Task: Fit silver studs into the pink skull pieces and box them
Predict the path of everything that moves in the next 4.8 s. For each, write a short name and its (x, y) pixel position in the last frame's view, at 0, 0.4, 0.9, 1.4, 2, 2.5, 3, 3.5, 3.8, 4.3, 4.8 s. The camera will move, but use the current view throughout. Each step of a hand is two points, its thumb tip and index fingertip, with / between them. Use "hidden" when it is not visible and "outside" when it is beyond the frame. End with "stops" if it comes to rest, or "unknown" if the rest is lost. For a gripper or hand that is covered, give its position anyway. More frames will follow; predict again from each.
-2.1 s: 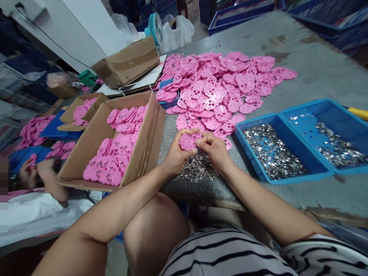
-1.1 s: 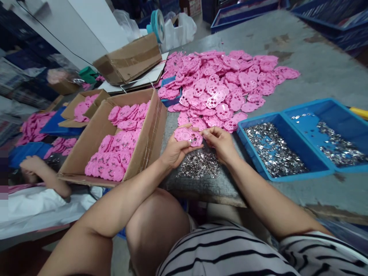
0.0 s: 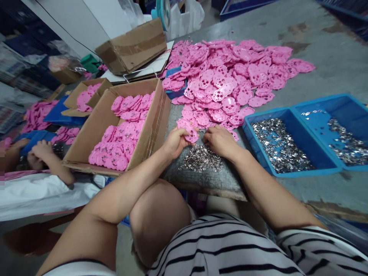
pink skull piece: (188, 131) (189, 134) (191, 135) (189, 134) (187, 132) (187, 134) (199, 139) (202, 139) (204, 139) (201, 133) (216, 136)
left hand: (191, 133)/(193, 126) (189, 131)/(191, 125) (191, 132)/(196, 124) (188, 124)/(195, 123) (189, 121)/(191, 120) (193, 123)/(190, 121) (221, 142)/(210, 132) (228, 149)/(215, 138) (226, 149)/(214, 138) (217, 143)/(209, 134) (224, 144)/(217, 138)
right hand: (208, 140)/(205, 143) (207, 132)/(203, 131) (204, 129)/(208, 129) (203, 137)/(201, 138) (268, 128)/(262, 124) (270, 130)/(263, 133) (231, 143)/(239, 146) (221, 147)/(224, 152) (220, 147)/(223, 152) (214, 142)/(218, 146) (221, 145)/(228, 149)

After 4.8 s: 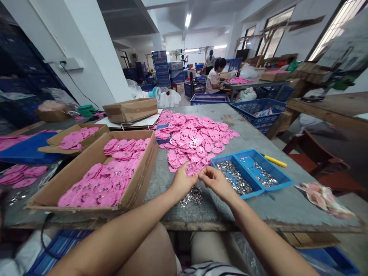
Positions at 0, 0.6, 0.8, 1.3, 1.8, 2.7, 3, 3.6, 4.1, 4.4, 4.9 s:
pink skull piece: (193, 169) (196, 170) (196, 173) (188, 170) (186, 172) (191, 179) (191, 179) (189, 176) (191, 171) stops
small silver stud: hidden hidden hidden hidden hidden (207, 171) (199, 175) (197, 172) (195, 174) stops
left hand: (199, 175)/(194, 171) (200, 182)/(199, 174) (201, 184)/(198, 174) (199, 173)/(192, 166) (198, 172)/(191, 166) (204, 177)/(198, 171) (203, 178)/(198, 171) (202, 172)/(196, 168) (186, 153)/(200, 157) (186, 155)/(200, 156) (187, 156)/(199, 154)
right hand: (197, 175)/(202, 178) (200, 176)/(202, 182) (207, 170)/(208, 175) (215, 170)/(212, 170) (228, 178)/(226, 180) (208, 173)/(210, 177) (200, 174)/(201, 179) (196, 173)/(201, 177) (193, 173)/(198, 180) stops

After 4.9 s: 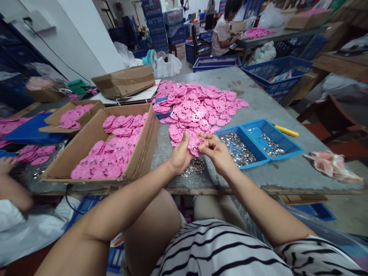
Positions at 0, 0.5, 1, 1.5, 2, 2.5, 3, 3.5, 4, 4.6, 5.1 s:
pink skull piece: (194, 143) (195, 143) (195, 143) (195, 143) (193, 146) (191, 152) (190, 151) (191, 151) (191, 147) (192, 148) (194, 148)
left hand: (189, 128)/(203, 126) (188, 132)/(199, 126) (189, 129)/(201, 130) (189, 128)/(199, 132) (190, 129)/(198, 137) (203, 150)/(200, 145) (204, 151)/(198, 146) (206, 144)/(197, 142) (182, 130)/(201, 134) (184, 130)/(200, 131) (187, 130)/(203, 133)
right hand: (195, 146)/(203, 152) (198, 145)/(203, 150) (222, 133)/(220, 131) (238, 143)/(233, 144) (237, 138)/(231, 140) (201, 151)/(189, 146) (200, 148)/(195, 147) (196, 146)/(202, 150) (195, 149)/(197, 153) (194, 150)/(197, 153) (203, 141)/(207, 144)

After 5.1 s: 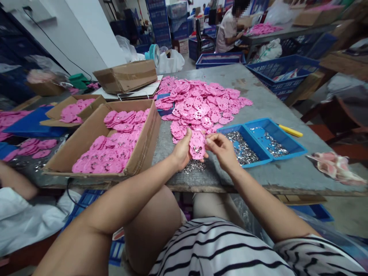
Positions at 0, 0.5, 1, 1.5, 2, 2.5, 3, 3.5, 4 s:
pink skull piece: (197, 146) (194, 146) (194, 146) (193, 145) (194, 148) (194, 143) (191, 141) (191, 142) (188, 140)
small silver stud: hidden hidden hidden hidden (232, 130) (203, 138) (199, 142) (199, 142) hidden
left hand: (190, 127)/(206, 131) (187, 128)/(205, 135) (187, 126)/(205, 136) (185, 126)/(203, 137) (202, 133)/(200, 142) (210, 147)/(202, 139) (206, 145)/(198, 138) (205, 145)/(197, 138) (202, 141)/(196, 136)

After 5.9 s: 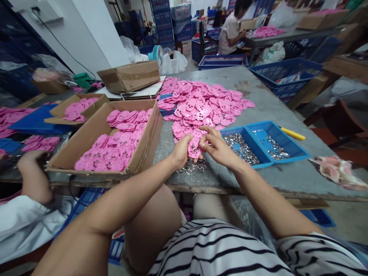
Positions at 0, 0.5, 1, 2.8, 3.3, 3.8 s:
pink skull piece: (195, 144) (196, 145) (197, 144) (103, 108) (113, 133) hidden
left hand: (195, 134)/(204, 135) (196, 135)/(204, 137) (201, 144)/(203, 139) (112, 115)/(111, 107) (111, 126)/(110, 129) (118, 126)/(116, 125)

